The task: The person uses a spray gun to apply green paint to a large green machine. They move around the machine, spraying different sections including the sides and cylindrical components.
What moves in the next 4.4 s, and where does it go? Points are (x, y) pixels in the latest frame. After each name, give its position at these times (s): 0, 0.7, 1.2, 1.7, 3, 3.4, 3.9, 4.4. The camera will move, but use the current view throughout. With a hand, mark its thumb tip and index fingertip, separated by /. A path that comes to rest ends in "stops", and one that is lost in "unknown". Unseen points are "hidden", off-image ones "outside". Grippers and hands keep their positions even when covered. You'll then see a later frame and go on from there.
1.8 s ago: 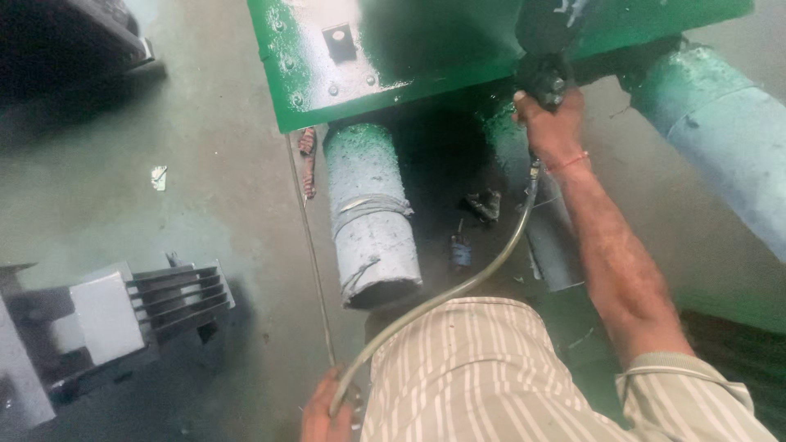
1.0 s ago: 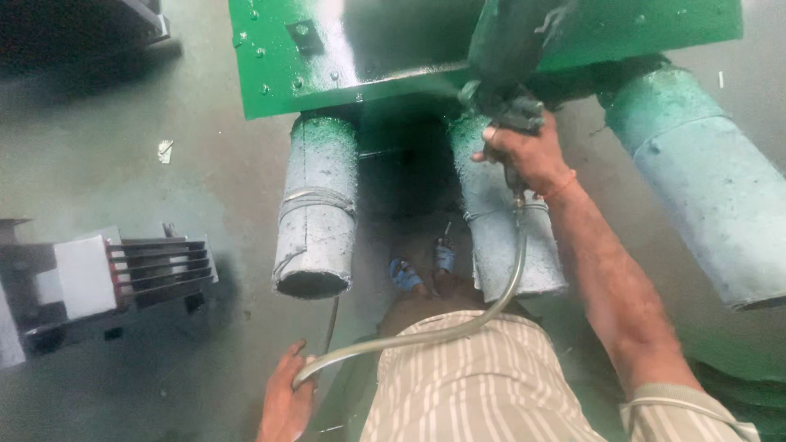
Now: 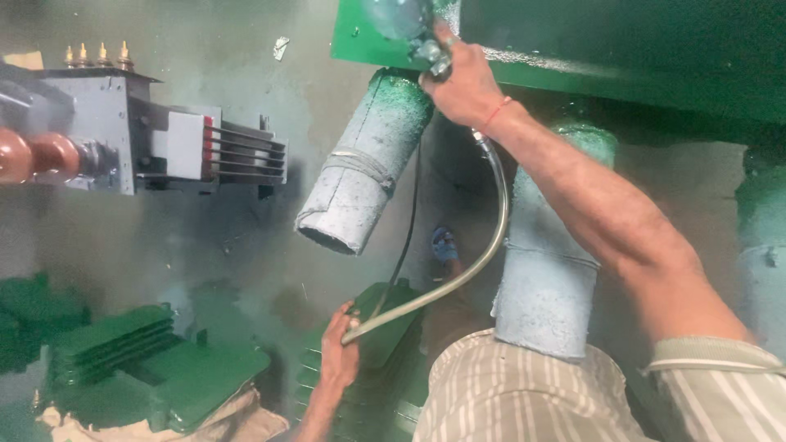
paint spray gun with cup: (415, 31) (458, 38) (571, 82) (720, 129) outside (754, 63) (710, 34) (672, 33)
air hose: (454, 285) (483, 287) (529, 342) (541, 359) (569, 350) (569, 321) (573, 302) (569, 303)
left hand: (355, 323)/(357, 319) (363, 315)/(364, 307) (382, 315)/(379, 307) (400, 286)/(395, 275) (414, 281)/(418, 275) (426, 305)/(422, 291) (431, 303)/(429, 296) (431, 301)/(430, 294)
right hand: (428, 75)/(424, 20) (450, 79)/(445, 56) (560, 135)/(562, 122) (669, 180)/(683, 153) (745, 158)/(769, 140) (710, 93)/(742, 66) (667, 71)/(676, 55) (634, 75)/(646, 53)

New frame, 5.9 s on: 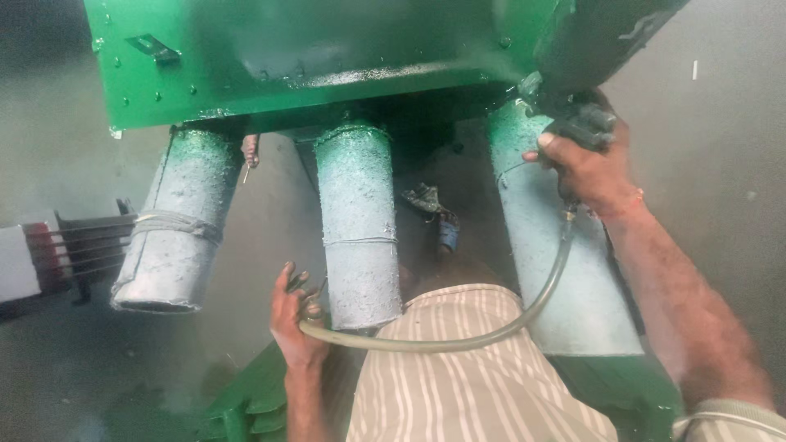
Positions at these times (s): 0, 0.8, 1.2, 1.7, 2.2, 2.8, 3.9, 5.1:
paint spray gun with cup: (577, 83) (676, 100) (742, 90) (731, 20) outside outside outside outside
air hose: (473, 343) (491, 362) (504, 344) (515, 292) (500, 225) (493, 185) (492, 238) (472, 258)
left hand: (312, 299)/(311, 290) (326, 298)/(318, 287) (347, 291)/(336, 273) (359, 285)/(345, 272) (363, 277)/(358, 273) (380, 264)/(371, 261) (341, 276)/(334, 275) (331, 282)/(323, 283)
right hand: (548, 136)/(563, 90) (625, 155)/(637, 134) (684, 144)/(699, 135) (673, 67)/(717, 52) outside outside (551, 1)/outside (509, 35)/(510, 4)

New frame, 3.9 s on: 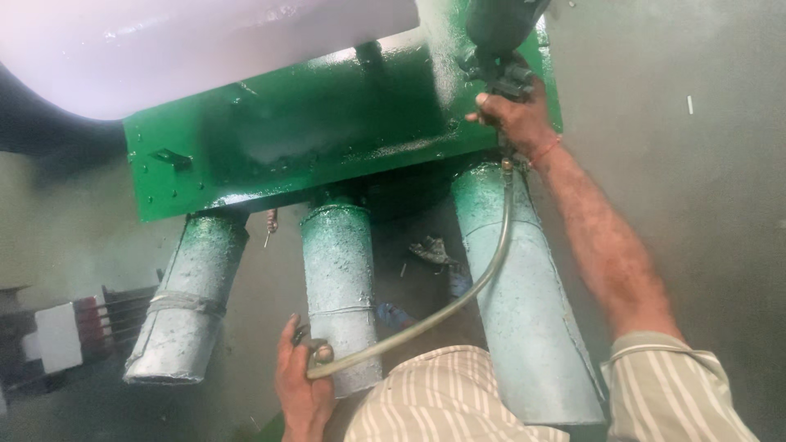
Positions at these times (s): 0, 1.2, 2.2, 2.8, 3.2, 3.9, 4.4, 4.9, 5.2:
paint spray gun with cup: (497, 49) (456, 81) (524, 192) (383, 213) (299, 216) (175, 199) (161, 240) (158, 216) (148, 265)
air hose: (457, 304) (439, 325) (374, 435) (263, 438) (207, 415) (116, 379) (147, 370) (75, 296) (115, 291)
left hand: (320, 347)/(316, 346) (312, 353)/(307, 353) (261, 362)/(252, 353) (170, 415)/(159, 405) (128, 393)/(116, 385) (71, 345)/(67, 335) (141, 320)/(143, 308) (59, 227)/(46, 215) (113, 263)/(107, 255)
right hand: (485, 93)/(497, 68) (449, 125)/(447, 101) (498, 249)/(508, 225) (369, 259)/(380, 239) (288, 254)/(307, 235) (178, 231)/(184, 219) (160, 268)/(179, 252) (151, 240)/(167, 236) (144, 271)/(148, 264)

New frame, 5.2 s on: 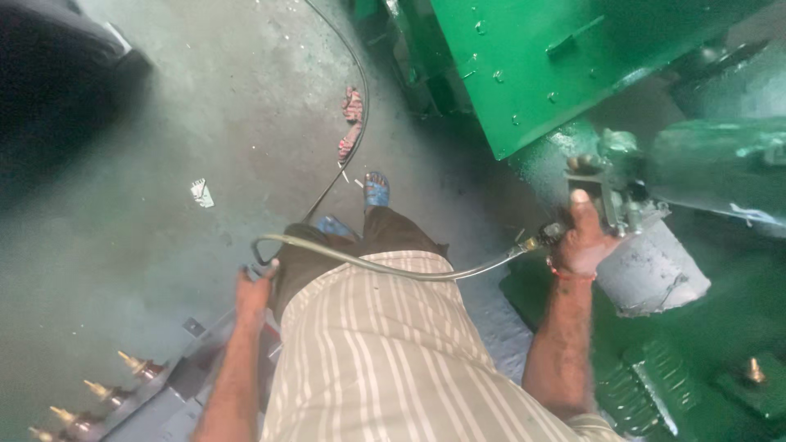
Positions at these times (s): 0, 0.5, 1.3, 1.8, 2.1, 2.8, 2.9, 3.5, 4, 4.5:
paint spray gun with cup: (669, 166) (535, 191) (572, 174) (606, 160) (458, 139) outside outside outside outside outside
air hose: (393, 271) (277, 211) (261, 137) (287, 53) outside outside outside outside outside outside
left hand: (274, 263)/(243, 261) (175, 231)/(171, 232) (132, 154)/(131, 150) (138, 52)/(149, 48) outside outside outside outside outside outside
right hand: (574, 196)/(581, 184) (458, 201)/(497, 198) (489, 148)/(540, 162) (515, 128)/(551, 147) (387, 97)/(417, 121) outside outside (212, 30)/(251, 52) (236, 111)/(256, 131) (252, 120)/(267, 139)

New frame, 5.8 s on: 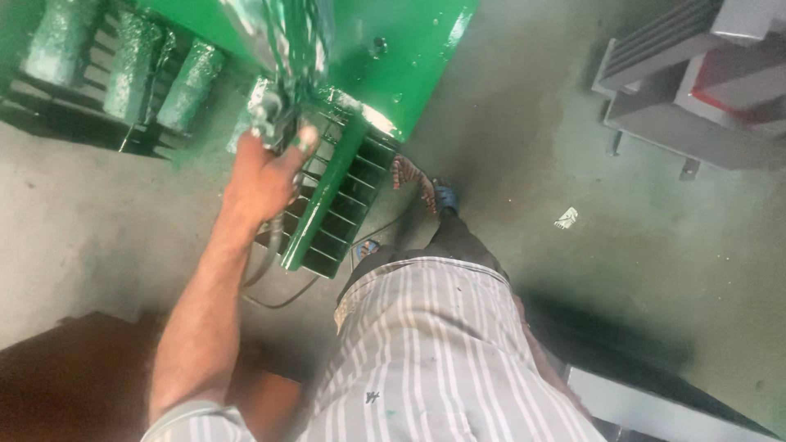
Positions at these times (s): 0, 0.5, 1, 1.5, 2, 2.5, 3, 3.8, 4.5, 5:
paint spray gun with cup: (289, 68) (320, 100) (345, 85) (257, 219) (110, 163) outside (32, 256) (199, 374) (254, 427) outside
air hose: (255, 280) (255, 311) (269, 299) (310, 380) (217, 315) (109, 278) (104, 359) (192, 342) (245, 332) (331, 380)
left hand: (314, 136)/(308, 134) (319, 170)/(308, 146) (347, 163)/(325, 142) (316, 270)/(311, 266) (194, 215)/(183, 215) (78, 155)/(57, 156) (125, 276)/(106, 271) (215, 373)/(196, 362) (274, 419)/(270, 410) (373, 425)/(381, 422)
right hand: (488, 281)/(491, 278) (492, 272)/(489, 258) (485, 289)/(486, 277) (486, 243)/(488, 235) (466, 237)/(470, 227) (388, 298)/(395, 288) (416, 288)/(422, 280) (435, 310)/(434, 295) (450, 286)/(450, 270) (437, 256)/(430, 243)

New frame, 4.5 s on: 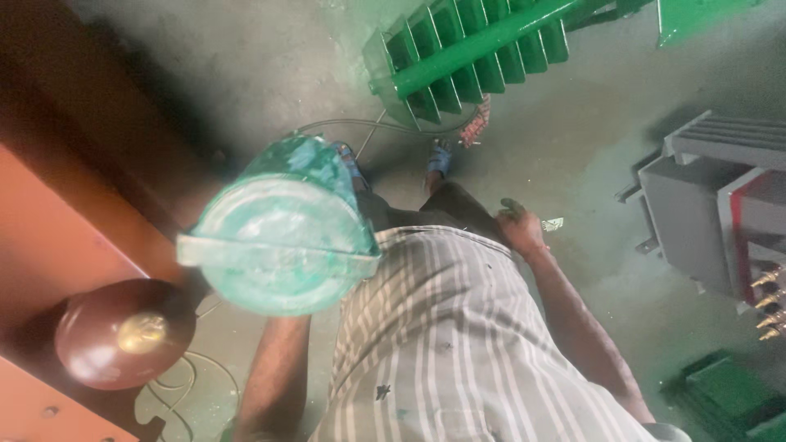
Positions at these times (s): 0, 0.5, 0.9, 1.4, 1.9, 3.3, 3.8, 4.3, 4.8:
paint spray gun with cup: (292, 221) (355, 329) (446, 375) outside (713, 408) (561, 128) (515, 116) (497, 63) (471, 46)
air hose: (338, 122) (413, 224) (499, 255) (557, 267) (678, 281) (610, 198) (586, 178) (611, 155) (582, 157)
left hand: (317, 226)/(316, 216) (432, 285)/(435, 287) (505, 312)/(493, 313) (598, 370)/(588, 361) (687, 349)/(677, 329) (612, 115)/(610, 124) (566, 104)/(562, 115) (537, 72)/(533, 80) (510, 76)/(507, 67)
right hand: (498, 215)/(503, 202) (509, 182)/(506, 167) (528, 197)/(517, 168) (609, 335)/(591, 319) (687, 278)/(661, 274) (670, 105)/(658, 90) (665, 104)/(656, 92) (669, 102)/(659, 91) (671, 111)/(666, 102)

